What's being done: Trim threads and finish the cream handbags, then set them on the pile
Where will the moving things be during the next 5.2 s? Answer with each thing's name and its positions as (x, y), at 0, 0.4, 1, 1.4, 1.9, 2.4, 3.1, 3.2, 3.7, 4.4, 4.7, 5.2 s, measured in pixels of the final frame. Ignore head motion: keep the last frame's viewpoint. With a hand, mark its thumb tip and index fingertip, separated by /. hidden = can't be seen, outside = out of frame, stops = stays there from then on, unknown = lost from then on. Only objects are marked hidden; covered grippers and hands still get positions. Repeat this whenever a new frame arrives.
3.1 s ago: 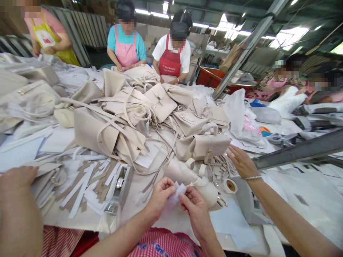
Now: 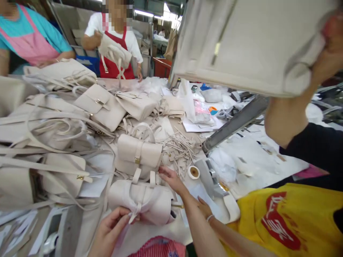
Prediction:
cream handbag with gold clasps: (140, 201) (141, 204) (141, 199) (143, 199) (142, 202) (142, 202) (132, 207) (132, 208) (131, 208) (130, 211) (134, 209) (136, 208)
small white tissue wrapper: (128, 223) (128, 228) (128, 222) (130, 222) (128, 227) (129, 220) (131, 217) (131, 219) (132, 218) (126, 230) (130, 236) (134, 228)
left hand: (132, 216)/(133, 222) (134, 218)/(132, 223) (135, 212)/(132, 215) (137, 209)/(134, 211) (137, 214)/(134, 215) (136, 210)/(136, 212) (132, 215)/(135, 219) (132, 216)/(135, 219) (133, 216)/(135, 220) (131, 220)/(132, 222) (130, 223)/(133, 222) (130, 225)/(134, 225)
right hand: (160, 174)/(158, 169) (192, 187)/(190, 183) (209, 181)/(212, 178) (222, 194)/(230, 193) (215, 186)/(215, 191) (209, 208)/(213, 219) (128, 229)/(134, 232) (128, 237)/(131, 237) (131, 228)/(131, 224) (138, 237)/(129, 222) (140, 241)/(142, 210) (139, 235)/(145, 206)

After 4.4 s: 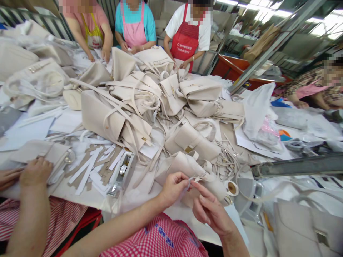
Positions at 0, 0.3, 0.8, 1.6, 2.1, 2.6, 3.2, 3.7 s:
small white tissue wrapper: (186, 187) (185, 193) (189, 190) (182, 196) (186, 188) (178, 201) (177, 201) (184, 189)
left hand: (192, 183)/(190, 185) (193, 184)/(191, 185) (195, 185)/(192, 188) (188, 187)/(186, 190) (185, 187)/(185, 192) (186, 189)/(180, 182) (186, 191)/(184, 189) (182, 189)/(181, 189)
right hand: (200, 196)/(188, 183) (195, 201)/(192, 182) (191, 197)/(193, 181) (189, 203)/(185, 187) (195, 199)/(189, 194) (188, 187)/(185, 185) (190, 190)/(185, 189) (195, 195)/(192, 194)

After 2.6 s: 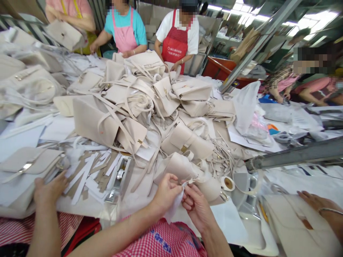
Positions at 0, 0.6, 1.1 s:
small white tissue wrapper: (177, 201) (176, 201) (182, 188)
left hand: (184, 188)/(177, 182) (183, 190)/(182, 188) (180, 188)/(179, 189)
right hand: (185, 186)/(183, 184) (187, 188)/(183, 188) (193, 193)/(190, 192)

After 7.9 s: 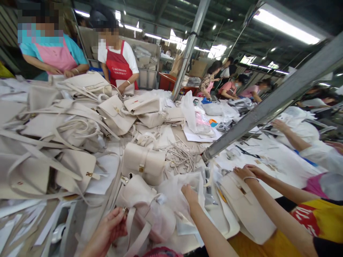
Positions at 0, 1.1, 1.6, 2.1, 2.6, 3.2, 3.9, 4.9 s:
translucent white packing bag: (181, 194) (188, 202) stops
small white tissue wrapper: hidden hidden outside (127, 234) (127, 214) stops
left hand: (127, 211)/(123, 219) (132, 206)/(129, 214) (133, 208)/(130, 214) (128, 209)/(125, 211) (128, 212)/(124, 216) (128, 211)/(122, 213) (125, 215)/(123, 214) (127, 213)/(121, 217)
right hand: (179, 191)/(181, 191) (200, 183)/(201, 190) outside (129, 222)/(130, 224) (129, 211)/(129, 212) (132, 211)/(133, 207) (128, 212)/(129, 212) (128, 211)/(129, 210)

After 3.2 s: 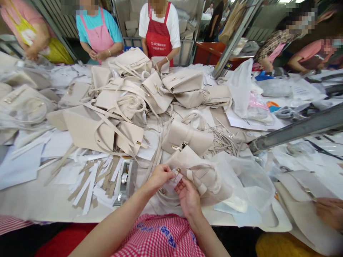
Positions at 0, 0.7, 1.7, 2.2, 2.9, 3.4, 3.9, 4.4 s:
small white tissue wrapper: (176, 180) (174, 179) (174, 179) (174, 179) (170, 185) (170, 186) (174, 188) (173, 183)
left hand: (176, 176)/(171, 176) (174, 178)/(172, 177) (176, 177)/(170, 178) (174, 177)/(170, 178) (173, 177)/(173, 178) (175, 177)/(173, 177) (176, 177)/(174, 185) (178, 190)/(175, 191)
right hand: (182, 176)/(180, 174) (176, 176)/(175, 177) (176, 175)/(174, 175) (176, 176)/(174, 175) (176, 177)/(174, 179) (175, 177)/(173, 177) (176, 174)/(175, 178) unknown

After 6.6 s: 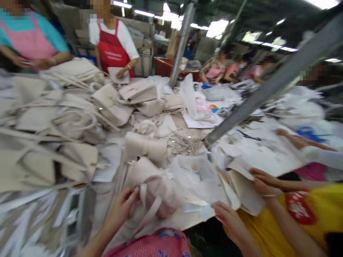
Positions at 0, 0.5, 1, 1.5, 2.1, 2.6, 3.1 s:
cream handbag with gold clasps: (151, 189) (143, 191) (145, 186) (144, 189) stops
small white tissue wrapper: (135, 190) (127, 203) (132, 197) (134, 197) (134, 196) (134, 196) (132, 203)
left hand: (142, 193)/(139, 200) (131, 205)/(133, 207) (133, 199)/(136, 204) (133, 200)/(135, 205) (133, 200)/(136, 206) (131, 203)/(137, 196) (130, 201)/(128, 204)

